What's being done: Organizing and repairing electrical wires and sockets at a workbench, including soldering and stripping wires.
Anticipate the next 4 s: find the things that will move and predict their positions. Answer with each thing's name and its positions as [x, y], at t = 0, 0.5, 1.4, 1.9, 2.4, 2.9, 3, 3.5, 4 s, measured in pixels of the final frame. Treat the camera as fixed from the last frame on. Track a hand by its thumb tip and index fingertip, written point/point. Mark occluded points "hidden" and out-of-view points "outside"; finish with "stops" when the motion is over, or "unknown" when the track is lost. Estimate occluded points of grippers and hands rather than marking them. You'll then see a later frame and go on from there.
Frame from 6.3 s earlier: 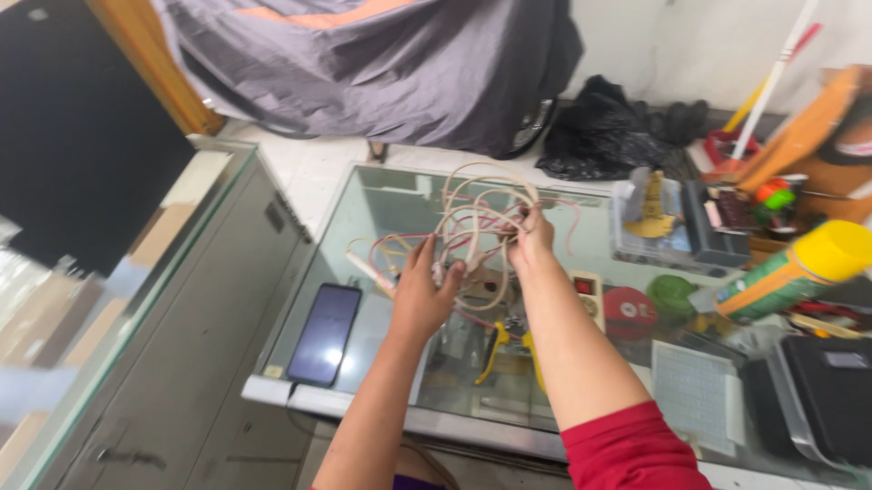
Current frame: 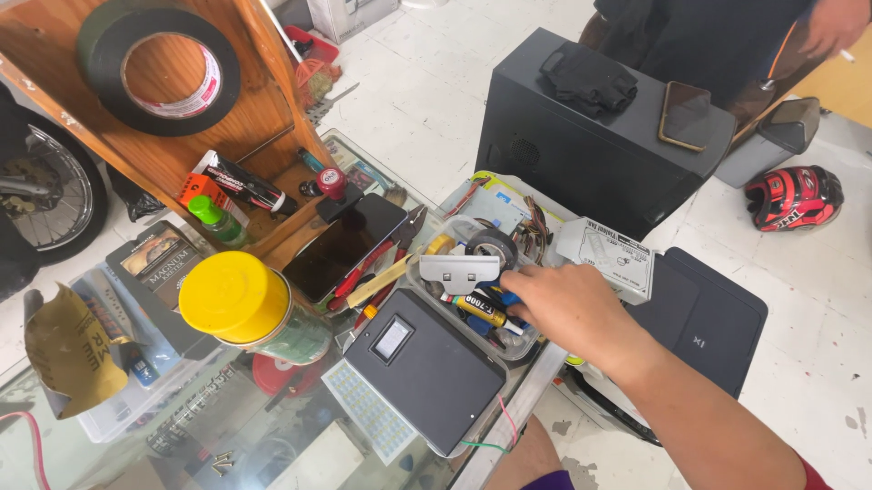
small round blue cap: hidden [538, 273] [527, 299] stops
right hand: [519, 309]/[509, 294] [539, 288]/[547, 267] [509, 264]/[510, 244] [498, 248]/[502, 224] unknown

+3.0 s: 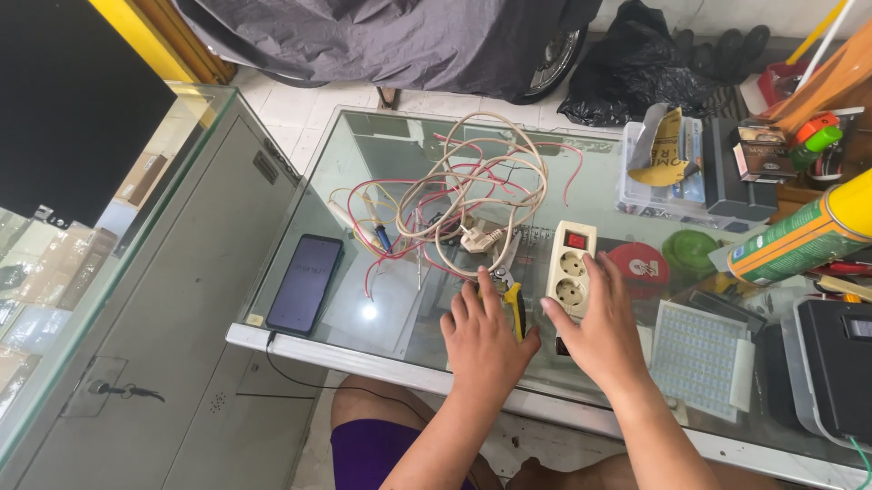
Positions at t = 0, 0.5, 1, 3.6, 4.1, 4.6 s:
cream two-socket power strip body with red switch: [571, 269] [606, 261] [616, 268] [616, 268] [616, 268] [603, 282]
yellow-handled snips: [508, 291] [471, 348] [452, 360] [421, 336] stops
left hand: [537, 334]/[479, 275] [455, 387]/[457, 311] [418, 413]/[444, 329] [577, 450]/[602, 397] [559, 436]/[578, 411] [483, 397]/[498, 376]
right hand: [548, 301]/[586, 258] [606, 297]/[644, 239] [637, 365]/[663, 325] outside [698, 337]/[723, 298] [615, 326]/[635, 293]

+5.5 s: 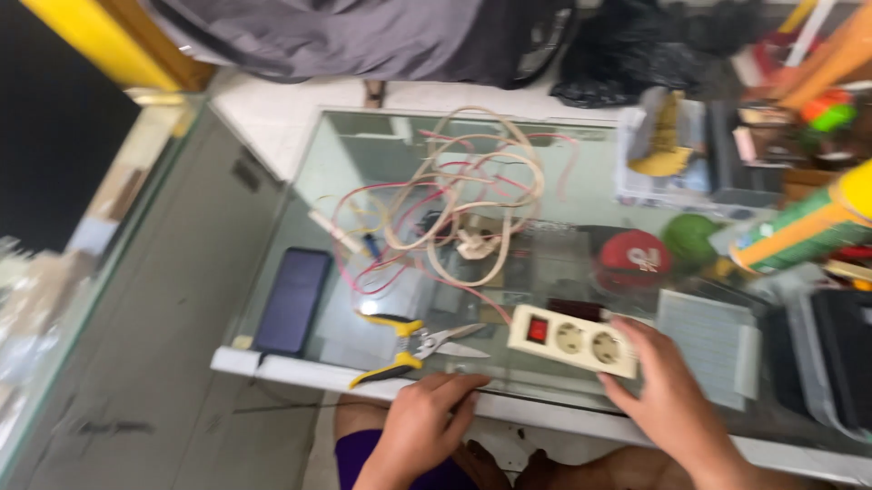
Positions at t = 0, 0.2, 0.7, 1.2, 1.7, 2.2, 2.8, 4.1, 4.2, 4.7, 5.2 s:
cream two-socket power strip body with red switch: [572, 340] [563, 343] [563, 367] [557, 366] [570, 367] [572, 365] [640, 374] [580, 338] [599, 353] [732, 393] [586, 368]
cream power strip back cover: hidden hidden hidden hidden hidden hidden hidden hidden hidden [697, 387] [534, 372]
dark maroon lighter: [576, 309] [576, 309] [576, 309] [576, 309] [576, 309] [576, 309] [566, 308] [514, 350] [526, 330] [590, 342] [666, 357]
left hand: [471, 398]/[486, 380] [472, 397]/[487, 378] [533, 406]/[523, 343] [536, 403]/[523, 347] [536, 393]/[540, 334] [522, 377]/[558, 319] [554, 326]/[545, 310] [522, 362]/[517, 330] [527, 343]/[525, 315] [662, 363]/[674, 346] [536, 372]/[520, 320]
right hand: [604, 380]/[611, 321] [599, 383]/[600, 329] [595, 396]/[605, 319] [653, 334]/[641, 294] [650, 271]/[644, 251] [573, 403]/[588, 346] [636, 409]/[664, 368] [565, 370]/[605, 322] [596, 379]/[617, 337] [722, 418]/[743, 366] [581, 401]/[604, 340]

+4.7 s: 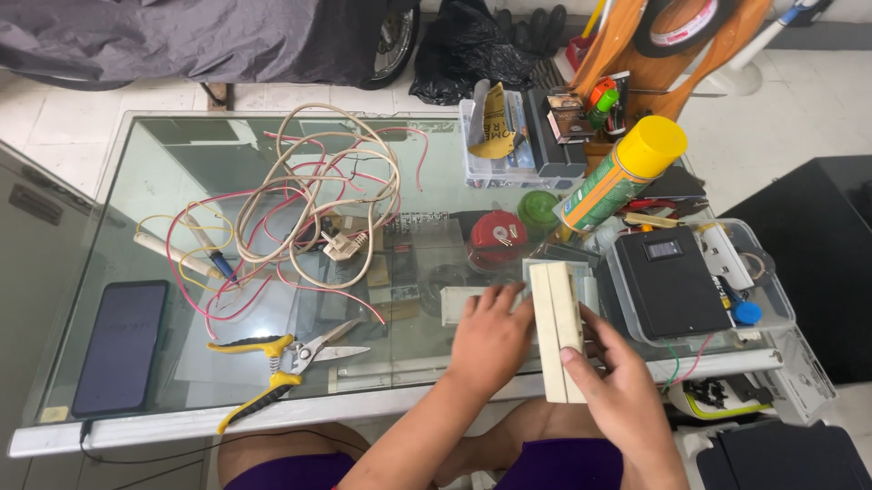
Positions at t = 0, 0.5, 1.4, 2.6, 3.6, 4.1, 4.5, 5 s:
cream two-socket power strip body with red switch: [568, 331] [459, 340] [483, 347] [459, 353] [474, 327] [502, 347] [477, 376] [418, 390]
cream power strip back cover: [546, 333] [408, 359] [388, 359] [430, 356] [400, 318] [429, 283] [441, 271] [436, 272]
dark maroon lighter: [468, 317] [530, 314] stops
left hand: [520, 321]/[527, 304] [409, 358]/[390, 312] [362, 361]/[390, 325] [437, 363]/[411, 307] [409, 345]/[379, 305] [457, 319]/[415, 273] [429, 405]/[433, 323] [379, 431]/[369, 373]
right hand: [566, 354]/[575, 307] [454, 374]/[467, 312] [510, 356]/[453, 333] [458, 378]/[451, 328] [496, 338]/[481, 313] [518, 363]/[495, 332] [495, 345]/[471, 344] [455, 325]/[448, 311]

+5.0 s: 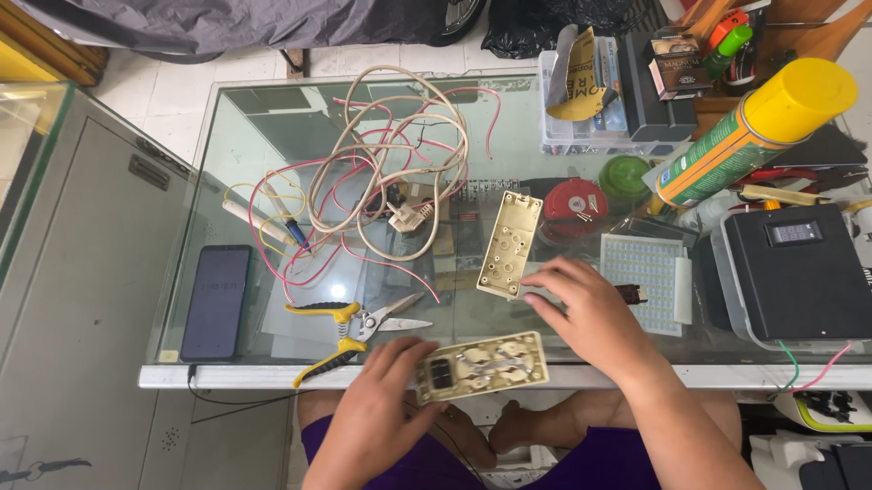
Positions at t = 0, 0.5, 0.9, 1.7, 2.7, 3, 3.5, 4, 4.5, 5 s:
cream two-socket power strip body with red switch: [482, 366] [484, 299] [498, 276] stops
cream power strip back cover: [510, 245] [558, 225] stops
blue and white soldering iron bundle with yellow cord: [270, 222] [270, 222] [270, 222] [282, 224] [274, 243] [270, 237] [159, 181] [514, 309] [486, 330] [516, 363]
left hand: [441, 403]/[434, 345] [497, 344]/[447, 328] [479, 321]/[434, 299] [260, 197]/[254, 206] [279, 208]/[259, 228] [263, 200]/[254, 223] [126, 115]/[157, 139] [544, 304]/[545, 292] [481, 321]/[482, 250] [513, 347]/[556, 339]
right hand: [526, 303]/[520, 288] [578, 279]/[576, 266] [529, 322]/[529, 291] [542, 318]/[546, 288] [548, 321]/[543, 294] [549, 322]/[543, 297] [544, 319]/[540, 293] [506, 347]/[500, 314] [517, 339]/[523, 337] [502, 360]/[500, 334]

